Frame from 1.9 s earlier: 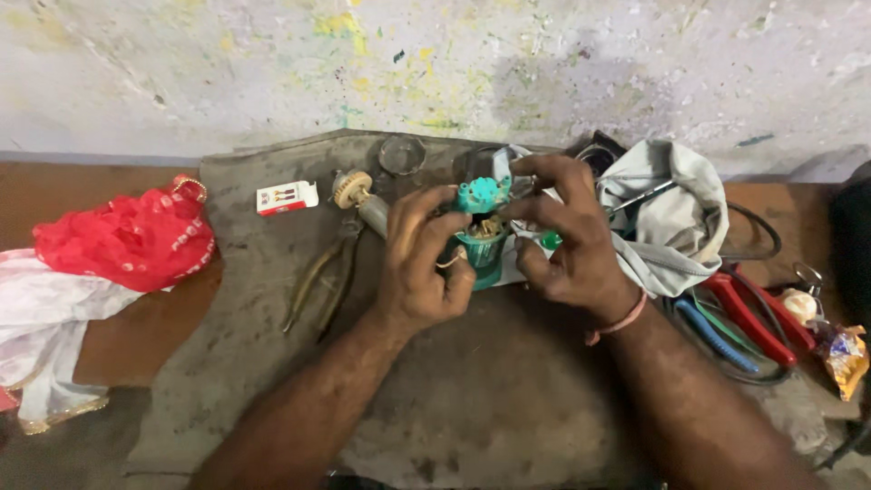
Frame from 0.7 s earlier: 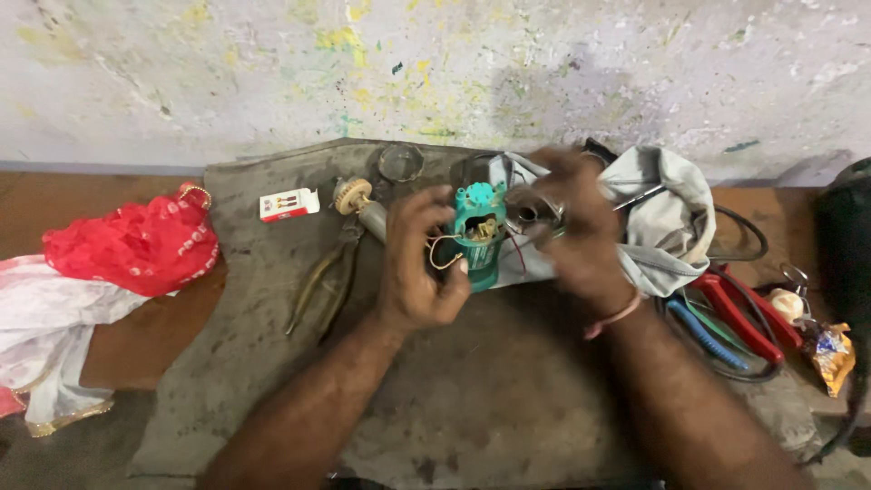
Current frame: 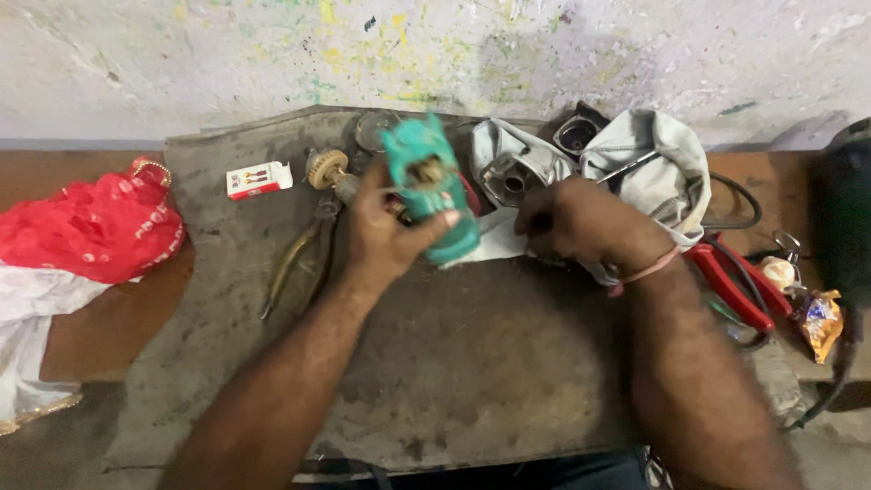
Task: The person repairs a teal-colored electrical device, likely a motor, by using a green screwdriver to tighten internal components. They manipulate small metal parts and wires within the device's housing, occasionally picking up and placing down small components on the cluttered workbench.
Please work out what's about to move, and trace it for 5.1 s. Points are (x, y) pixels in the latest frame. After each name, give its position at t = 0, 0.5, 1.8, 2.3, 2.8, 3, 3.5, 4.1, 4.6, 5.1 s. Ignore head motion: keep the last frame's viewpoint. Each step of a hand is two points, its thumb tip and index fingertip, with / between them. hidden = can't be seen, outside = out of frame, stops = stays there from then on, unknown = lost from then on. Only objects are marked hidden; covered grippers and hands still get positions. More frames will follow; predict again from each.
teal motor housing: (430, 191) (422, 193) (452, 219) (460, 222) stops
small metal screw: hidden hidden hidden (540, 221) (511, 155) (516, 167) (514, 173) (490, 208) (479, 205) (476, 204)
left hand: (451, 214)/(416, 151) (444, 217)/(411, 159) (465, 250)/(440, 180) (473, 258)/(446, 177) (475, 256)/(448, 175) (477, 254)/(448, 176) (479, 252)/(448, 173) (477, 252)/(449, 176) stops
right hand: (534, 249)/(522, 228) (503, 264)/(486, 251) (538, 265)/(516, 245) (548, 225)/(544, 217) (543, 153)/(537, 137) (542, 164)/(538, 151) (541, 168)/(537, 156) (510, 207)/(506, 198) (497, 205)/(499, 194) (497, 213)/(495, 199)

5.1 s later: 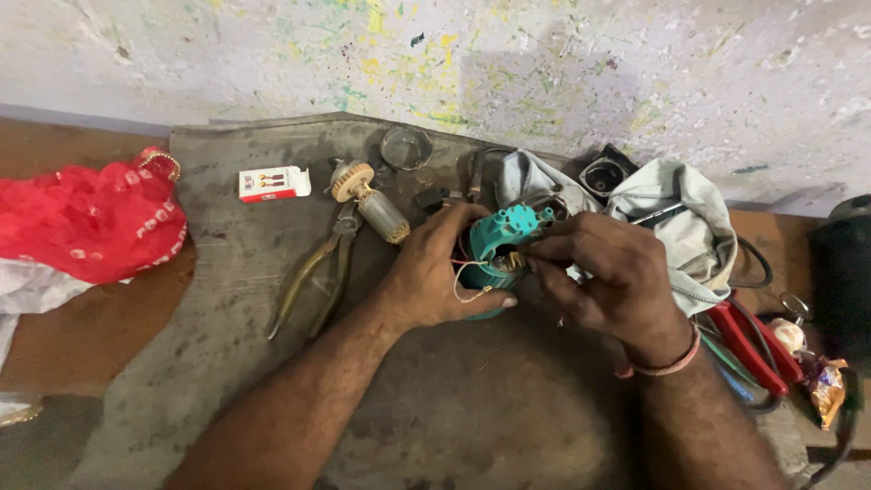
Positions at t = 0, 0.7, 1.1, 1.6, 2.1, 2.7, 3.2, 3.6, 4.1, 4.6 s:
teal motor housing: (497, 260) (497, 261) (498, 258) (497, 259) (500, 259) (501, 267) (506, 278) (497, 294) (492, 279) (490, 280)
green-handled screwdriver: (642, 219) (642, 219) (642, 219) (642, 219) (642, 219) (603, 248) (684, 168) (758, 211) (661, 199) (655, 200)
left hand: (511, 300)/(488, 219) (511, 299)/(488, 218) (512, 299)/(488, 216) (511, 301)/(489, 218) (508, 304)/(488, 216) (471, 279)/(482, 201) (457, 279)/(464, 186) (577, 238)/(587, 202) (549, 226)/(560, 207) (551, 234)/(556, 213)
right hand: (541, 263)/(545, 250) (540, 269)/(532, 250) (555, 263)/(546, 251) (559, 274)/(549, 257) (596, 235)/(595, 213) (613, 237)/(598, 229) (662, 182)/(670, 171) (661, 175)/(717, 96) (590, 184)/(620, 106) (591, 189)/(616, 107)

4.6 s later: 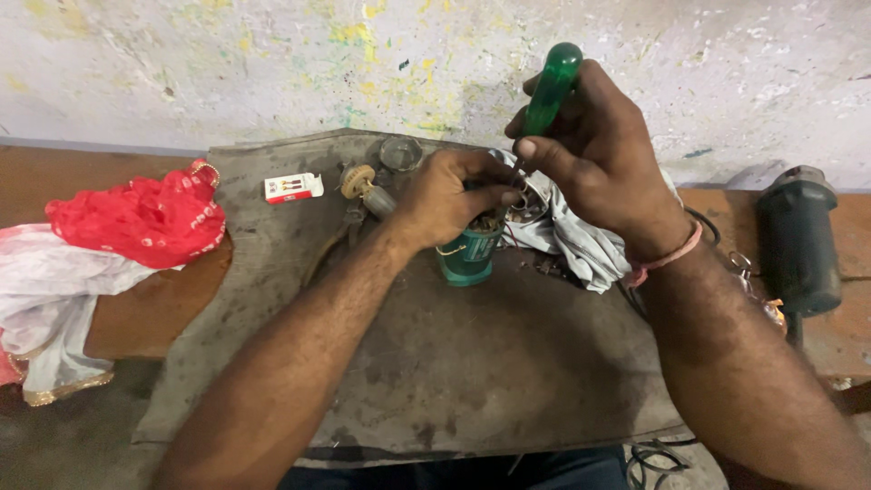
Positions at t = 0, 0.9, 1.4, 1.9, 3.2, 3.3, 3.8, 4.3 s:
left hand: (513, 199)/(516, 183) (443, 181)/(442, 142) (484, 263)/(432, 181) (486, 263)/(440, 182) stops
right hand: (525, 148)/(534, 90) (511, 127)/(526, 33) (511, 118)/(517, 43) (515, 113)/(519, 36) (516, 120)/(512, 45) (519, 122)/(498, 47) (506, 119)/(503, 33) (506, 121)/(504, 48)

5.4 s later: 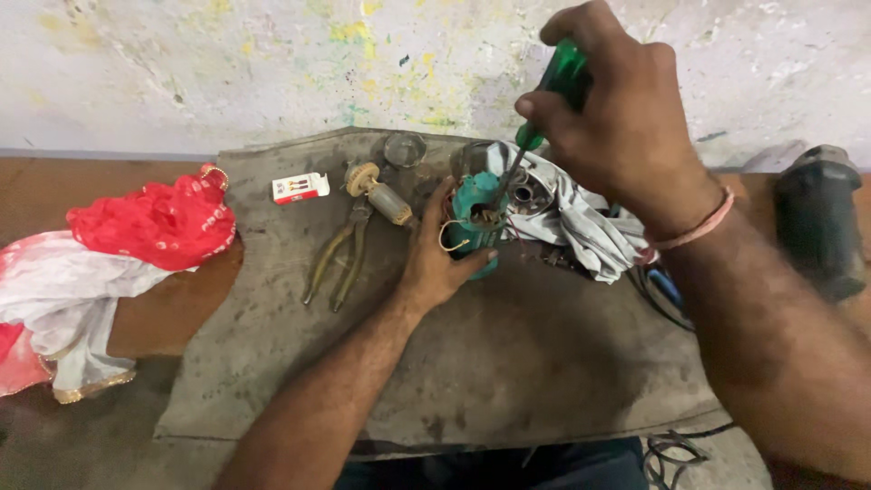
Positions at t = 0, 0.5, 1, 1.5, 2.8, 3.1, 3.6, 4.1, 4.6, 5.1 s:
green-handled screwdriver: (531, 133) (515, 137) (505, 125) (518, 152) (509, 120) (507, 131) (513, 120) (499, 126) stops
right hand: (520, 97)/(547, 39) (555, 5)/(542, 76) (517, 1)/(493, 58) outside/(545, 59) (530, 1)/(507, 55) outside/(508, 34) (546, 3)/(513, 41) (517, 5)/(526, 68) (508, 15)/(495, 54) (522, 17)/(526, 78)

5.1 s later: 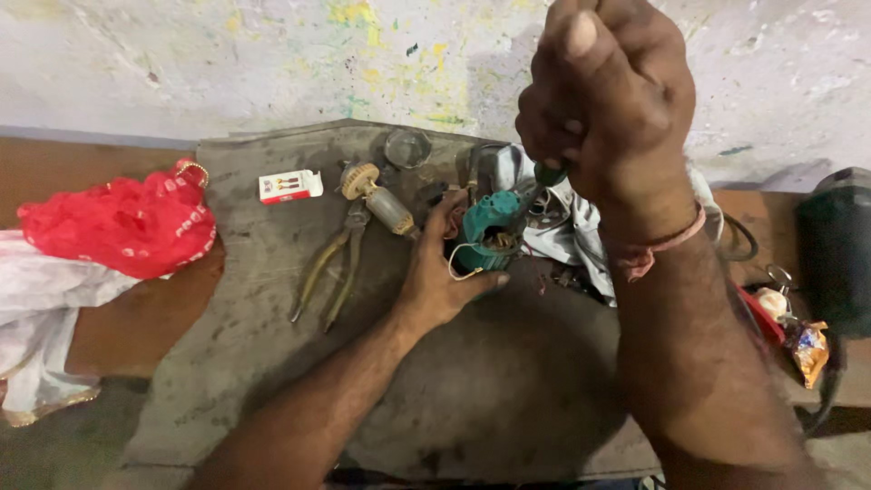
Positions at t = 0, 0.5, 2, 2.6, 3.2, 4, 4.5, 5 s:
green-handled screwdriver: hidden hidden (638, 151) (571, 319) stops
light grey cloth: (578, 234) (578, 234) (578, 234) (630, 233) (564, 220) (574, 227) (563, 226) (579, 227)
right hand: (588, 29)/(577, 100) (573, 18)/(571, 105) (619, 179)/(641, 135) (675, 221)/(697, 224) (511, 255)/(536, 246) (510, 263)/(508, 235) (544, 252)/(549, 223) (520, 276)/(509, 252)

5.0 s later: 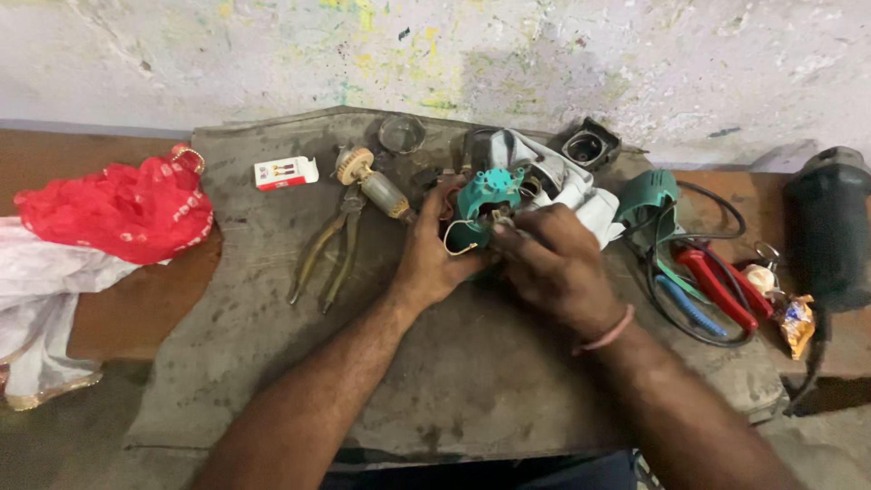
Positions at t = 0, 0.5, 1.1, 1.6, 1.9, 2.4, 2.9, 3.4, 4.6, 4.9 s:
teal motor housing: (483, 215) (481, 215) (478, 214) (477, 208) (469, 203) (472, 206) (482, 217) (485, 222) (479, 246) (449, 218)
light grey cloth: (565, 197) (565, 197) (559, 191) (646, 194) stops
left hand: (497, 257)/(465, 179) (488, 254)/(463, 180) (494, 256)/(463, 177) (489, 240)/(449, 172) (478, 227)/(451, 175) (482, 231)/(447, 172) (494, 248)/(452, 171) (486, 255)/(428, 161) (465, 287)/(487, 224) (474, 258)/(456, 177)
right hand: (510, 252)/(499, 228) (490, 242)/(502, 216) (498, 248)/(514, 225) (810, 126)/(853, 104) (577, 286)/(575, 255) (614, 262)/(620, 246) (578, 266)/(580, 254) (559, 165)/(566, 156) (560, 186)/(566, 184) (556, 187)/(563, 186)

